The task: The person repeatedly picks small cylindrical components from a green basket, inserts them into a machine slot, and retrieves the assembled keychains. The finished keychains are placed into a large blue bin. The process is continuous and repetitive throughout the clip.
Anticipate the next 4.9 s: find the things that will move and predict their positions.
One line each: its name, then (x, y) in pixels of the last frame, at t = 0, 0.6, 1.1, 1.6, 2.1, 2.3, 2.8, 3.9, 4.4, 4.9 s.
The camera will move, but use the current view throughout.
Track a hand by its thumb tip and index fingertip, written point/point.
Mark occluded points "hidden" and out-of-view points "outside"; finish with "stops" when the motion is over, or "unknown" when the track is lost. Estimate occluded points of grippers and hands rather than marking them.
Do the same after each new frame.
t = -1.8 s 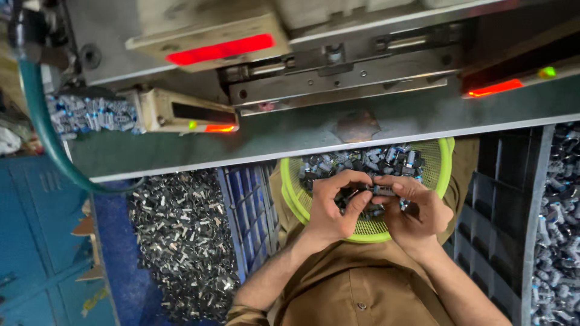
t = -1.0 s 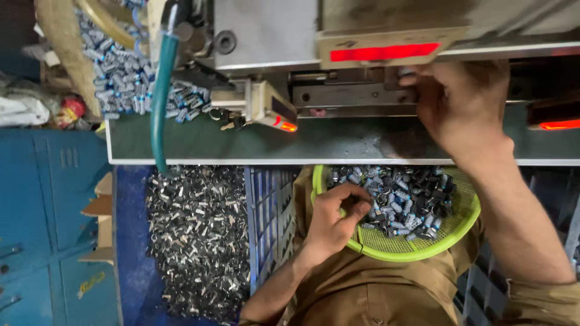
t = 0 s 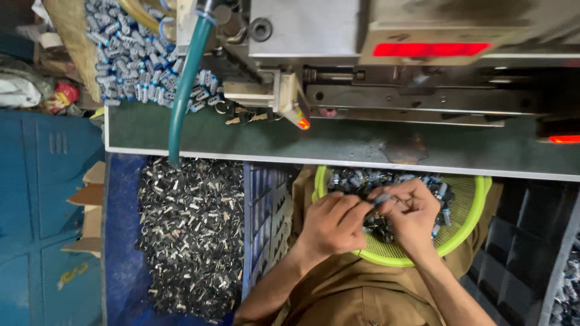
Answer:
grey lock cylinder with blue end: (382, 199) (413, 74) (407, 78) hidden hidden hidden hidden hidden hidden hidden
grey lock cylinder with blue end: hidden hidden hidden (398, 211) (395, 217) (420, 195) (418, 85) hidden hidden hidden
grey lock cylinder with blue end: hidden hidden hidden hidden hidden hidden hidden (376, 211) (386, 210) (427, 127)
black-headed keys on a ring: hidden hidden hidden (376, 210) (370, 217) (368, 224) hidden hidden hidden hidden
left hand: (356, 218)/(364, 210) (353, 209)/(356, 208) (392, 204)/(383, 200) (385, 216)/(383, 205) (389, 224)/(385, 213) (378, 225)/(375, 217) (354, 220)/(357, 220) (374, 216)/(367, 203) (375, 220)/(383, 206) (355, 225)/(352, 207)
right hand: (384, 200)/(396, 190) (441, 72)/(434, 70) (457, 199)/(456, 197) (397, 218)/(409, 198) (396, 217)/(414, 214) (420, 193)/(437, 194) (445, 86)/(429, 80) (390, 216)/(388, 196) (392, 214)/(403, 207) (433, 126)/(441, 118)

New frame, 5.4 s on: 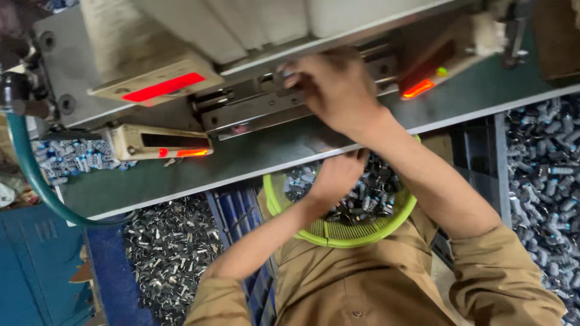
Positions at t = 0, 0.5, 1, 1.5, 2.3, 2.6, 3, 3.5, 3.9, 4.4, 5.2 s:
grey lock cylinder with blue end: (286, 72) (279, 83) hidden hidden hidden hidden hidden hidden hidden hidden hidden
grey lock cylinder with blue end: hidden hidden (325, 209) (343, 201) (354, 166) (322, 72) hidden hidden hidden hidden hidden
grey lock cylinder with blue end: hidden hidden hidden hidden hidden hidden hidden (336, 186) (343, 181) (322, 87) (279, 82)
black-headed keys on a ring: hidden hidden (346, 207) (320, 204) (323, 203) hidden hidden hidden hidden hidden hidden
black-headed keys on a ring: hidden hidden hidden hidden hidden hidden (298, 200) (313, 193) hidden hidden hidden
left hand: (357, 160)/(364, 140) (324, 217)/(328, 202) (336, 216)/(333, 199) (344, 215)/(335, 187) (320, 206)/(314, 199) (318, 197)/(327, 197) (308, 187)/(317, 199) (328, 196)/(319, 183) (318, 200)/(316, 190) (279, 229)/(275, 209) (322, 214)/(318, 202)
right hand: (310, 79)/(294, 67) (349, 206)/(340, 194) (343, 214)/(344, 198) (359, 205)/(349, 200) (352, 169)/(367, 158) (337, 82)/(329, 67) (330, 139)/(320, 128) (348, 180)/(354, 171) (346, 183)/(353, 171) (339, 85)/(334, 81) (349, 207)/(346, 200)

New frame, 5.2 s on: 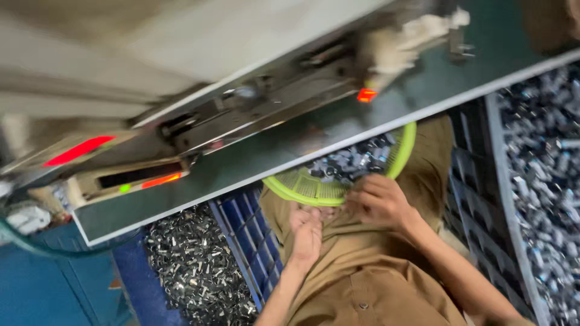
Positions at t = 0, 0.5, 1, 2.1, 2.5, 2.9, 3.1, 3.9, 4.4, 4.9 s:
grey lock cylinder with blue end: hidden hidden hidden (333, 179) (324, 137) hidden hidden hidden hidden hidden
grey lock cylinder with blue end: hidden hidden hidden hidden hidden hidden (282, 192) (336, 167) hidden hidden
black-headed keys on a ring: hidden hidden hidden hidden hidden (268, 208) (265, 206) (189, 293) hidden hidden
left hand: (322, 210)/(318, 198) (370, 215)/(364, 211) (353, 214)/(357, 204) (299, 201)/(294, 197) (298, 219)/(292, 209) (278, 211)/(287, 208) (278, 211)/(276, 198) (241, 259)/(246, 241) (326, 203)/(321, 193) (315, 209)/(317, 190)
right hand: (347, 201)/(342, 195) (336, 165)/(346, 167) (330, 172)/(334, 159) (339, 181)/(342, 168) (322, 136)/(336, 125) (288, 74)/(268, 74) (292, 170)/(295, 152) (332, 165)/(344, 151) (292, 77)/(273, 74) (331, 187)/(319, 183)

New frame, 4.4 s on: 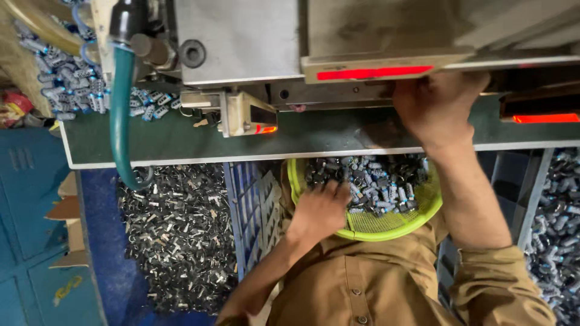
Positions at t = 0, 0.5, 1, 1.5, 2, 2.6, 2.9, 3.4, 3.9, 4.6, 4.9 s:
grey lock cylinder with blue end: hidden (372, 195) (382, 192) (419, 131) hidden hidden hidden hidden hidden hidden hidden
grey lock cylinder with blue end: hidden hidden hidden hidden hidden (353, 196) (365, 186) (370, 171) hidden hidden hidden
black-headed keys on a ring: hidden hidden (351, 197) (335, 189) hidden hidden hidden hidden hidden hidden hidden
left hand: (347, 199)/(344, 187) (343, 202)/(355, 185) (364, 203)/(364, 191) (344, 191)/(343, 182) (337, 183)/(344, 188) (349, 198)/(340, 187) (351, 197)/(349, 185) (309, 226)/(313, 220) (351, 198)/(349, 186) (367, 200)/(377, 193) (362, 204)/(362, 193)
right hand: (408, 67)/(397, 57) (387, 189)/(383, 183) (387, 195)/(401, 186) (421, 132)/(441, 131) (406, 68)/(396, 57) (361, 197)/(359, 188) (366, 188)/(382, 177) (368, 170)/(376, 161) (399, 73)/(395, 67) (373, 98)/(365, 65) (384, 196)/(380, 186)

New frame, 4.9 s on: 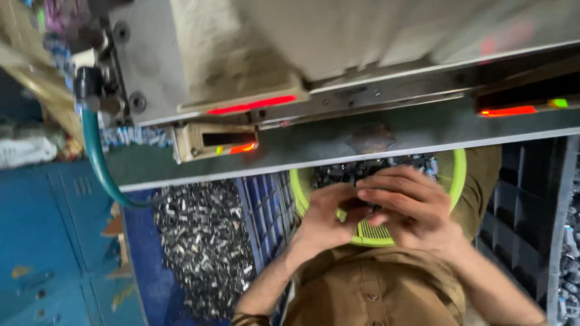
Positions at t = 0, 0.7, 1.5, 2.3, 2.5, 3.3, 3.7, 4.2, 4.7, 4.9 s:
grey lock cylinder with blue end: hidden hidden hidden hidden hidden hidden (365, 198) (374, 185) hidden hidden
black-headed keys on a ring: hidden hidden hidden hidden hidden hidden (349, 190) (360, 200) hidden hidden
left hand: (365, 210)/(365, 199) (334, 253)/(337, 240) (367, 188)/(364, 186) (368, 205)/(362, 201) (371, 206)/(367, 198) (328, 206)/(344, 213) (354, 199)/(341, 191) (340, 218)/(346, 210) (365, 207)/(357, 199) (377, 197)/(375, 190)
right hand: (381, 202)/(373, 192) (382, 182)/(392, 177) (392, 128)/(382, 123) (391, 197)/(381, 184) (386, 204)/(391, 194) (374, 90)/(362, 79) (371, 195)/(369, 186) (377, 187)/(387, 179) (354, 90)/(345, 72) (355, 94)/(339, 76)

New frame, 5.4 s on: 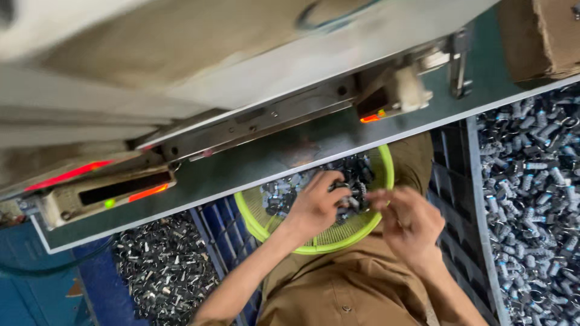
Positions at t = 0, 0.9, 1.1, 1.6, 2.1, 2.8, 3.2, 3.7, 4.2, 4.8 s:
grey lock cylinder with blue end: hidden (343, 195) (349, 175) hidden hidden hidden hidden hidden hidden hidden
grey lock cylinder with blue end: hidden hidden hidden hidden (301, 200) (312, 186) hidden hidden hidden hidden
grey lock cylinder with blue end: hidden hidden hidden hidden hidden hidden hidden hidden (344, 215) (347, 200)
black-headed keys on a ring: hidden (312, 206) (301, 233) hidden hidden hidden hidden hidden hidden hidden
black-headed keys on a ring: hidden hidden hidden hidden (279, 214) (135, 322) hidden hidden hidden hidden
left hand: (339, 204)/(347, 194) (330, 210)/(324, 202) (313, 231)/(309, 226) (278, 218)/(295, 226) (294, 213)/(281, 201) (187, 279)/(215, 278) (323, 220)/(323, 206) (361, 198)/(366, 182) (339, 222)/(327, 199) (322, 216)/(320, 206)
right hand: (378, 198)/(378, 188) (347, 191)/(364, 185) (345, 179)/(357, 168) (279, 83)/(264, 89) (314, 193)/(309, 188) (311, 190)/(316, 174) (280, 105)/(265, 88) (336, 183)/(319, 174) (357, 216)/(349, 203) (353, 196)/(361, 191)

